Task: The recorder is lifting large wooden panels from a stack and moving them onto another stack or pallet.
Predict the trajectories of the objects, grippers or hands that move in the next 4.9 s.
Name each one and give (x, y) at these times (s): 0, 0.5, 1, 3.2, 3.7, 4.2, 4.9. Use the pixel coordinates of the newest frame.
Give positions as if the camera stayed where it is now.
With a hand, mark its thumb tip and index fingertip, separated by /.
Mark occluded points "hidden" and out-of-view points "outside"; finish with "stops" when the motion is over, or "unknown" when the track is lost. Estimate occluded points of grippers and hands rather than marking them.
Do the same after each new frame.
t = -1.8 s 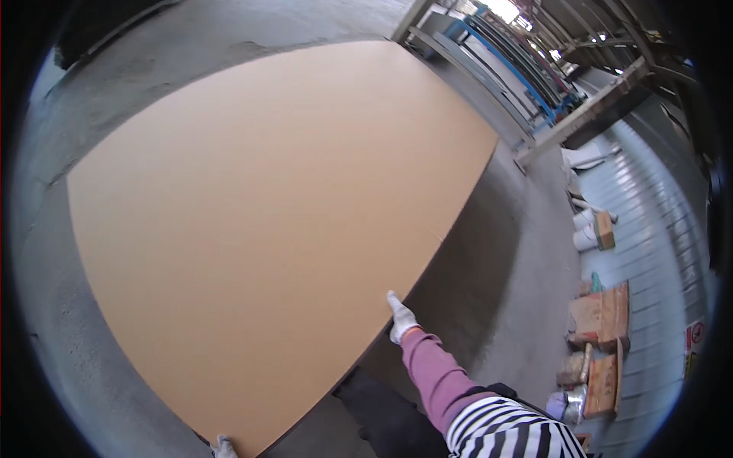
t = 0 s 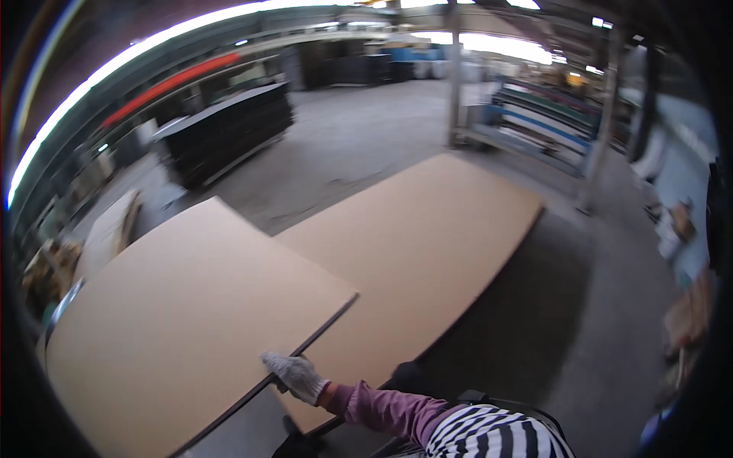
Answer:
large tan wooden panel: (178, 321) (335, 250) (360, 291) (405, 252) (405, 252) hidden hidden
large tan wooden panel: hidden hidden hidden (185, 323) (322, 258) (347, 282) (341, 280)
right hand: (269, 360)/(263, 363) (531, 190)/(524, 195) (451, 341)/(448, 334) (269, 355)/(266, 358) (484, 220)/(484, 222) (458, 329)/(457, 327) (454, 343)/(455, 343)

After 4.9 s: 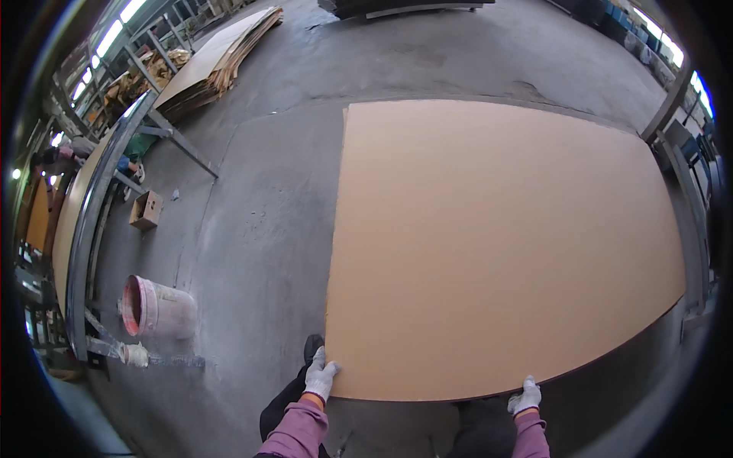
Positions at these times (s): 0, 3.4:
large tan wooden panel: (72, 212) (595, 397)
left hand: (336, 364)/(325, 348) (244, 370)/(266, 373)
right hand: (531, 375)/(531, 374) (545, 395)/(544, 390)

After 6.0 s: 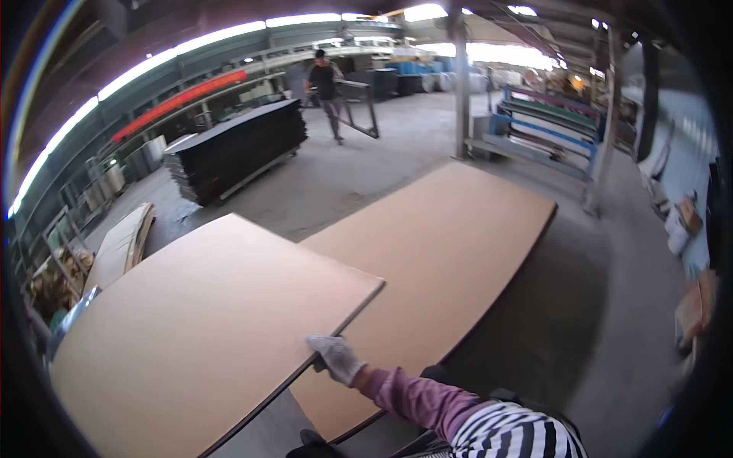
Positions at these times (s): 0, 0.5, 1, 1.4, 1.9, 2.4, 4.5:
large tan wooden panel: (195, 332) (329, 269) (370, 291) (364, 293) (355, 294) (365, 293) (365, 293)
left hand: outside (144, 437)/(150, 436) (255, 444)/(267, 443) (305, 423)/(304, 424) (317, 423)/(314, 427) outside unknown
right hand: (312, 340)/(310, 348) (511, 205)/(509, 212) (454, 330)/(454, 329) (456, 341)/(455, 344) (458, 338)/(456, 341) (483, 381)/(488, 378) (473, 257)/(473, 262)

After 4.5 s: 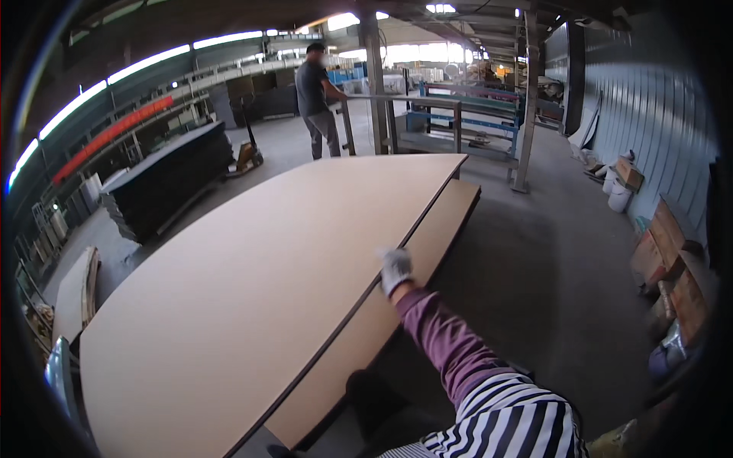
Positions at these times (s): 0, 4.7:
large tan wooden panel: (252, 292) (224, 252)
right hand: (377, 254)/(380, 259) (413, 325)/(410, 326)

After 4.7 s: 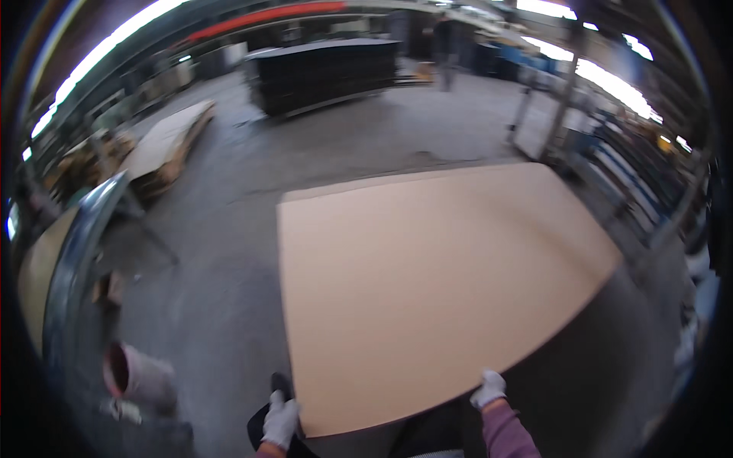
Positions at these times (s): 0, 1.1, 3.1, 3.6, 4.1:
large tan wooden panel: (435, 286) (407, 267) (464, 348) hidden hidden
large tan wooden panel: (40, 275) (40, 275) (444, 263) (408, 265) (379, 258)
left hand: (300, 406)/(292, 393) (283, 388)/(278, 391) (254, 394)/(275, 397) (271, 391)/(279, 386) (307, 396)/(306, 396)
right hand: (485, 366)/(481, 364) (465, 366)/(470, 370) (482, 307)/(484, 310) (472, 352)/(471, 353) (472, 354)/(476, 355)

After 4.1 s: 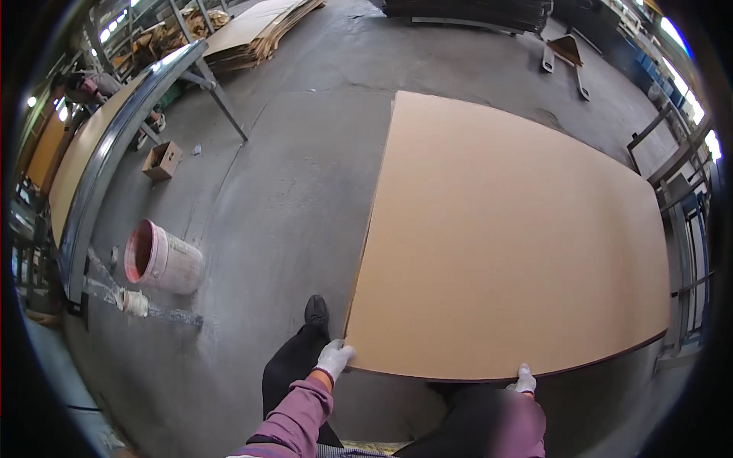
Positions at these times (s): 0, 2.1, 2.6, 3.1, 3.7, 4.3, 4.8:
large tan wooden panel: (521, 240) (623, 334) (623, 334) hidden hidden hidden hidden
large tan wooden panel: (82, 155) (167, 212) (657, 308) (597, 302) (540, 242) (533, 237) (578, 266)
left hand: (351, 349)/(348, 345) (108, 330)/(126, 307) (147, 339)/(176, 326) (309, 388)/(334, 369) (364, 355)/(359, 339) (362, 356)/(349, 341) (304, 327)/(319, 333)
right hand: (523, 366)/(524, 367) (360, 348)/(349, 335) unknown

